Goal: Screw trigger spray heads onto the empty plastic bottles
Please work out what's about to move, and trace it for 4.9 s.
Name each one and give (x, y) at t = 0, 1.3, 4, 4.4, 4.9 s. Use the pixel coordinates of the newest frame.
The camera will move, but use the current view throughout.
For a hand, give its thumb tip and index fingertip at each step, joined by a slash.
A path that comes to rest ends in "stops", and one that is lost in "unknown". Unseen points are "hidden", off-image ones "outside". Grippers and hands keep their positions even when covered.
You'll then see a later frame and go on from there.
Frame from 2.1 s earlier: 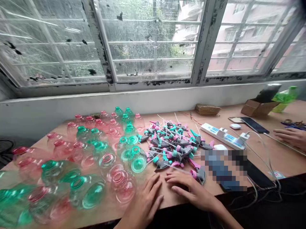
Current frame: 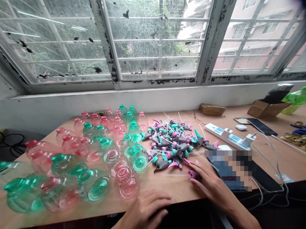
translucent pink plastic bottle: (126, 182) (157, 186) hidden (158, 175) (158, 177)
pink and gray trigger spray head: (196, 176) (199, 186) hidden hidden (185, 176)
left hand: (166, 214)/(176, 207) (165, 208)/(153, 167) unknown
right hand: (193, 179)/(187, 164) (192, 191)/(190, 183) unknown

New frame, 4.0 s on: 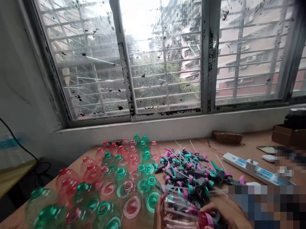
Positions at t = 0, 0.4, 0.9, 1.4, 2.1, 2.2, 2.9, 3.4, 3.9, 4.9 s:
translucent pink plastic bottle: hidden (178, 222) (178, 225) outside (179, 225) stops

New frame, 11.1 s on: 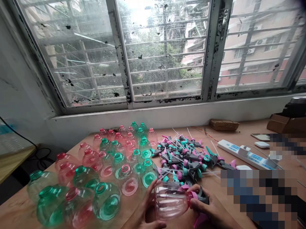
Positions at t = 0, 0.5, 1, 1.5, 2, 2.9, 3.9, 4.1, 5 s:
left hand: (164, 228)/(156, 181) (162, 225)/(155, 180) (160, 221)/(156, 180) outside/(155, 179) (162, 228)/(157, 179) outside/(154, 179) outside/(154, 180) (163, 228)/(157, 182) (163, 228)/(157, 180)

